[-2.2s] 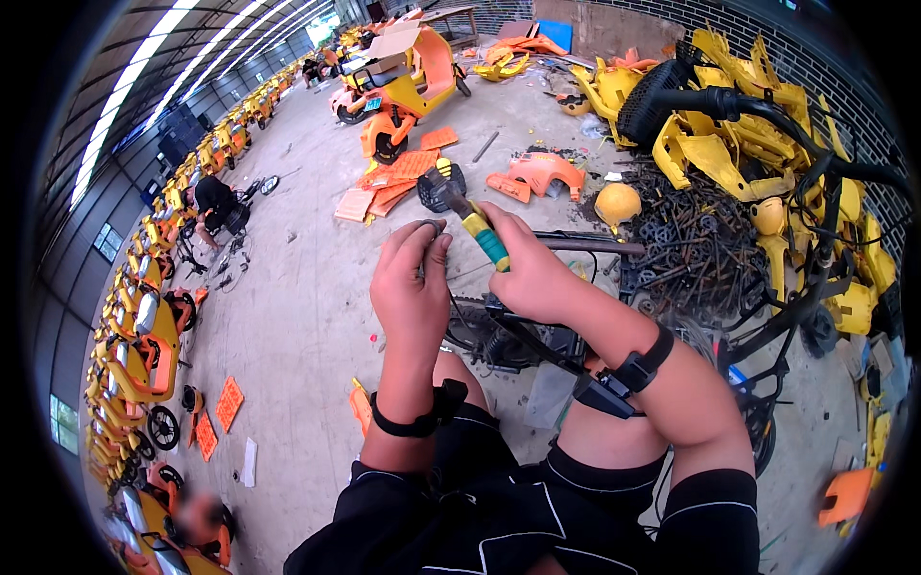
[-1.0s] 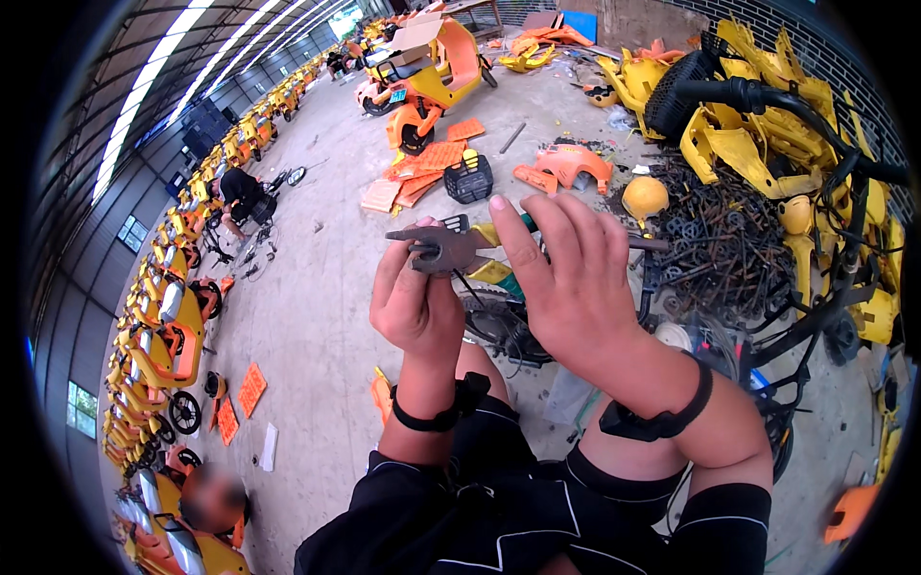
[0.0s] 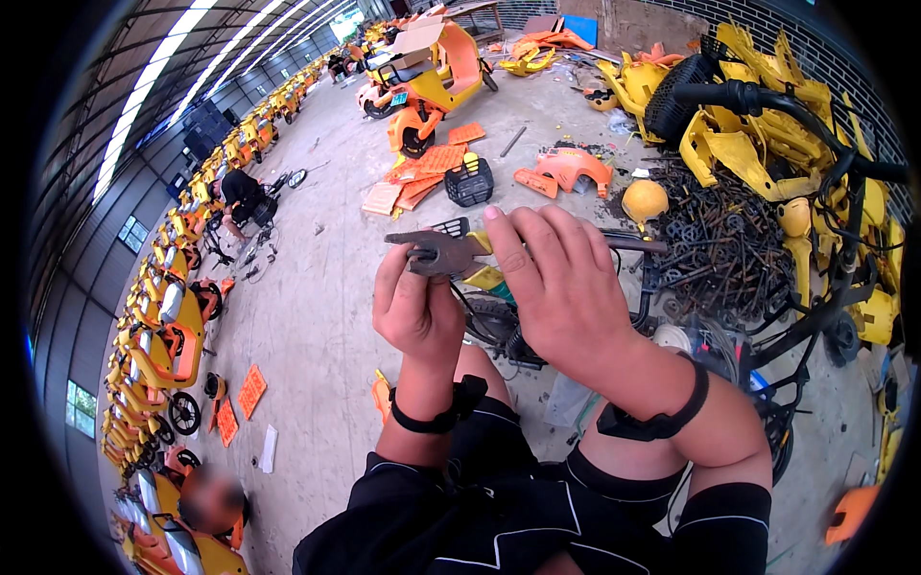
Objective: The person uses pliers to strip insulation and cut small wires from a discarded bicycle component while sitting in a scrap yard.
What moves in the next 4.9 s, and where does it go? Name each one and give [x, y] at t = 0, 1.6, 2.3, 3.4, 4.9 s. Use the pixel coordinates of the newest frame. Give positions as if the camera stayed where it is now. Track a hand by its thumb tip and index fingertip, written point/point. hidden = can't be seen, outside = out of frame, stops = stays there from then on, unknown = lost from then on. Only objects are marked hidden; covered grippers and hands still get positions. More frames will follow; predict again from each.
pliers with green and yellow handles: [479, 259] [481, 271] [516, 241] [494, 262] [496, 273]
thin black cable: [424, 259] [424, 271] [439, 271] stops
left hand: [427, 256]/[427, 240] [431, 266]/[425, 253] [445, 271]/[446, 261] [455, 273]/[449, 260] [443, 282]/[441, 273]
right hand: [529, 274]/[500, 212] [525, 280]/[500, 235] [548, 269]/[544, 227] [544, 281]/[503, 216] [539, 283]/[515, 242]

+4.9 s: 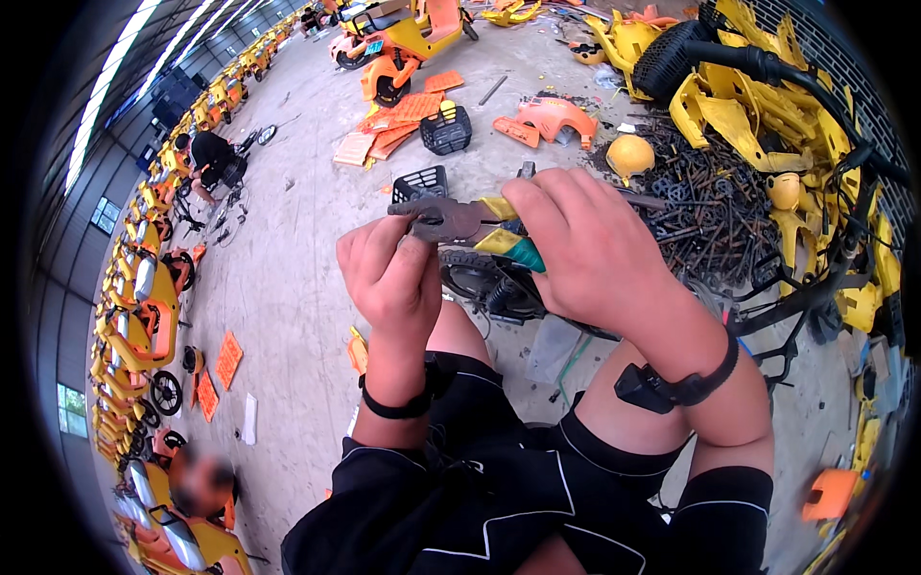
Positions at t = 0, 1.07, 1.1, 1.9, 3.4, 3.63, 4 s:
pliers with green and yellow handles: [492, 226] [552, 167] [550, 168] [520, 168] [471, 212] [466, 217] [502, 177]
thin black cable: [427, 223] [441, 232] [443, 232] [492, 208] [450, 257] [445, 266] [482, 237]
left hand: [427, 235]/[425, 226] [467, 240]/[457, 233] [468, 239]/[459, 231] [475, 239]/[474, 221] [434, 249]/[429, 255] [381, 234]/[387, 246] [402, 231]/[403, 238]
right hand: [543, 238]/[518, 188] [555, 212]/[562, 179] [551, 214]/[559, 183] [502, 219]/[505, 196] [463, 265]/[472, 238] [460, 273]/[464, 238] [492, 236]/[494, 188]

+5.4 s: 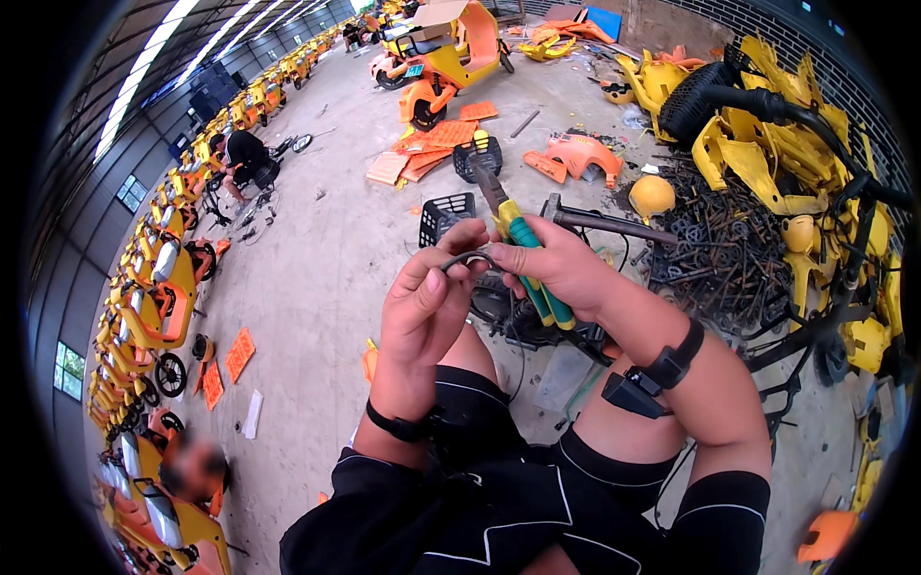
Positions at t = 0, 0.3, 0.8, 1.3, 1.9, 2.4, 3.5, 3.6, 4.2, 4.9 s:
pliers with green and yellow handles: [509, 218] [496, 229] [557, 191] [542, 205] [521, 249] [523, 254] [536, 259] [536, 260] [535, 268] [575, 218]
thin black cable: [466, 257] [459, 252] [443, 222] [450, 244] [460, 273] [464, 277] [477, 274] [476, 273] [473, 272] [492, 267]
left hand: [431, 275]/[454, 275] [422, 260]/[452, 263] [407, 238]/[431, 229] [419, 256]/[439, 251] [434, 287]/[456, 262] [439, 289]/[453, 283] [454, 283]/[458, 283] [454, 284]/[459, 282] [451, 280]/[470, 269] [456, 274]/[477, 277]
right hand: [489, 247]/[491, 248] [476, 258]/[477, 257] [549, 197]/[516, 204] [539, 260]/[527, 206] [563, 254]/[527, 197] [564, 252]/[525, 200] [567, 255]/[555, 225] [563, 259]/[556, 228] [556, 282]/[565, 251] [568, 247]/[558, 228]

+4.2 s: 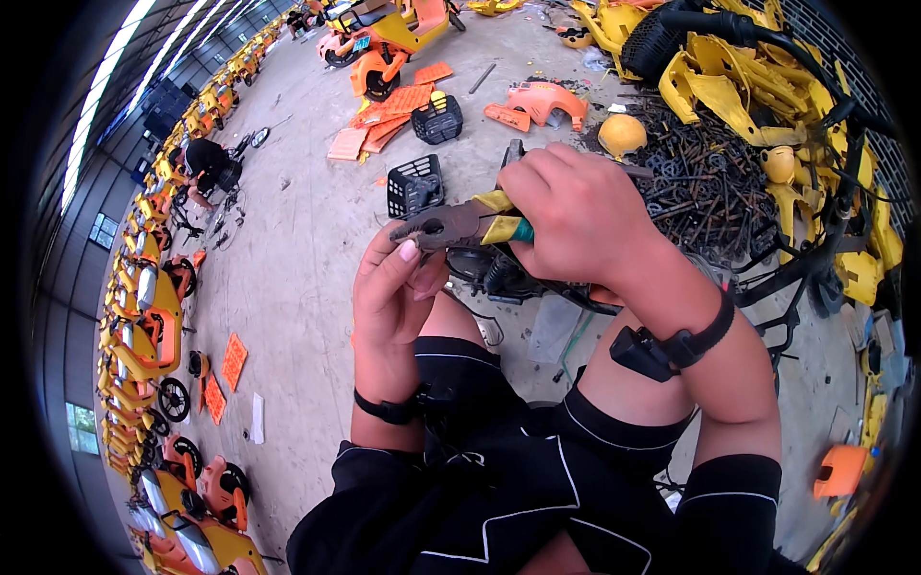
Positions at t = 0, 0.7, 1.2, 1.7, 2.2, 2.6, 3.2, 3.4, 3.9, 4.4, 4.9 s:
pliers with green and yellow handles: [494, 217] [534, 157] [494, 188] [483, 199] [487, 204] [489, 207] [496, 211] [504, 203] [498, 205] stops
thin black cable: [426, 233] [447, 224] [449, 223] [442, 236] [441, 245] [443, 243] [443, 248] [441, 236] [443, 238] [441, 242] [445, 235]
left hand: [403, 246]/[421, 230] [409, 237]/[432, 237] [429, 243]/[445, 229] [427, 256]/[433, 231] [433, 264]/[437, 252] [431, 267]/[437, 254] [423, 267]/[434, 251] [422, 266]/[431, 255] [427, 263]/[438, 235] [428, 263]/[434, 230] [432, 257]/[439, 237]
right hand: [520, 230]/[524, 194] [530, 190]/[517, 171] [522, 185]/[488, 147] [504, 181]/[476, 145] [506, 189]/[475, 154] [506, 195]/[485, 165] [513, 195]/[501, 171] [520, 195]/[503, 163] [512, 195]/[495, 160] [516, 187]/[493, 154] [514, 187]/[494, 152]

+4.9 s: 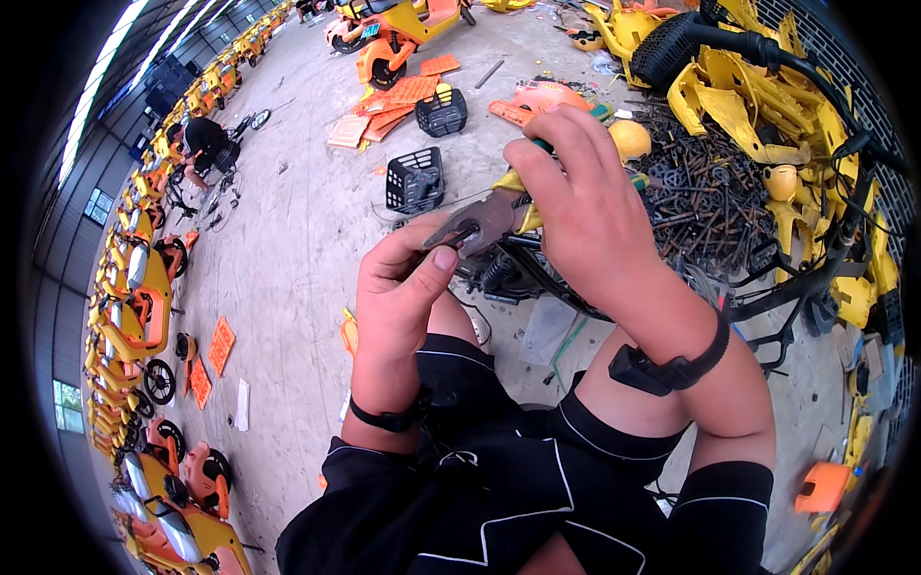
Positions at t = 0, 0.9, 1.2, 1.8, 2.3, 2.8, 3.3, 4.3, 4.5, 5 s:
pliers with green and yellow handles: [518, 203] [519, 205] [522, 204] [523, 214] [524, 201] [526, 199] [531, 199] [530, 211] [532, 221] [531, 212]
thin black cable: [462, 234] [462, 236] [462, 235] [461, 237] [465, 237] [469, 236] [473, 237] [469, 243] stops
left hand: [447, 256]/[456, 236] [447, 258]/[453, 237] [450, 255]/[457, 235] [447, 253]/[457, 231] [441, 249]/[452, 222] [457, 257]/[465, 245] [459, 259]/[465, 247] [457, 263]/[462, 253] stops
right hand: [539, 189]/[522, 152] [538, 193]/[522, 156] [540, 192]/[528, 156] [537, 201]/[537, 181] [554, 199]/[528, 161] [543, 187]/[530, 146] [552, 186]/[537, 146] [549, 199]/[547, 170] [545, 201]/[550, 183] [550, 198]/[533, 160]

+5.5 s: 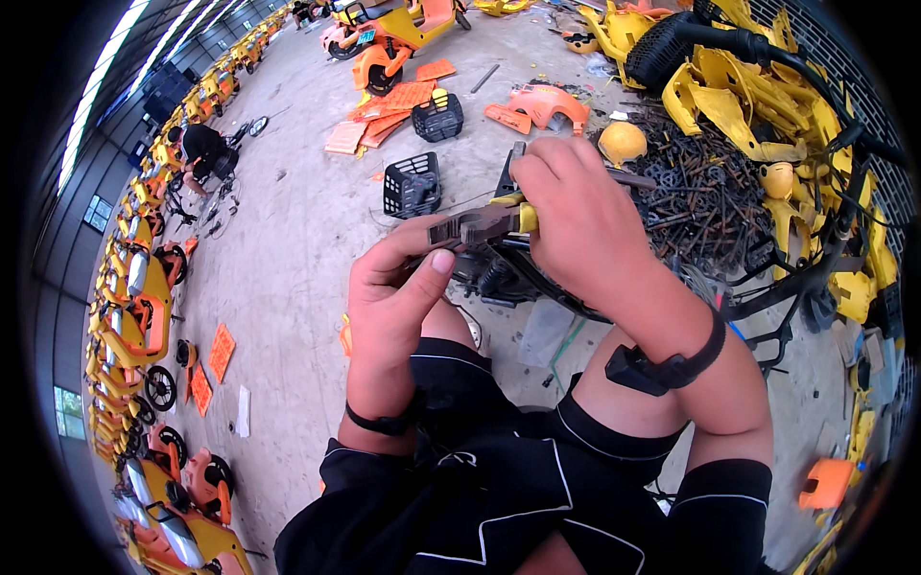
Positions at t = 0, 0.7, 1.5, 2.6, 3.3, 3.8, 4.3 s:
pliers with green and yellow handles: [521, 216] [584, 136] [574, 133] [466, 206] [461, 206] [470, 200] [468, 223]
thin black cable: [456, 244] [426, 195] [393, 230] [403, 218] [402, 214] [407, 209] [389, 257]
left hand: [446, 255]/[453, 238] [420, 208]/[429, 197] [412, 245]/[401, 231] [418, 226]/[390, 200] [421, 221]/[398, 205] [424, 222]/[409, 205] [329, 255]/[404, 202]
right hand: [541, 208]/[527, 177] [572, 144]/[551, 136] [549, 187]/[536, 157] [522, 232]/[493, 128] [514, 227]/[497, 136] [522, 211]/[507, 153] [513, 227]/[489, 161]

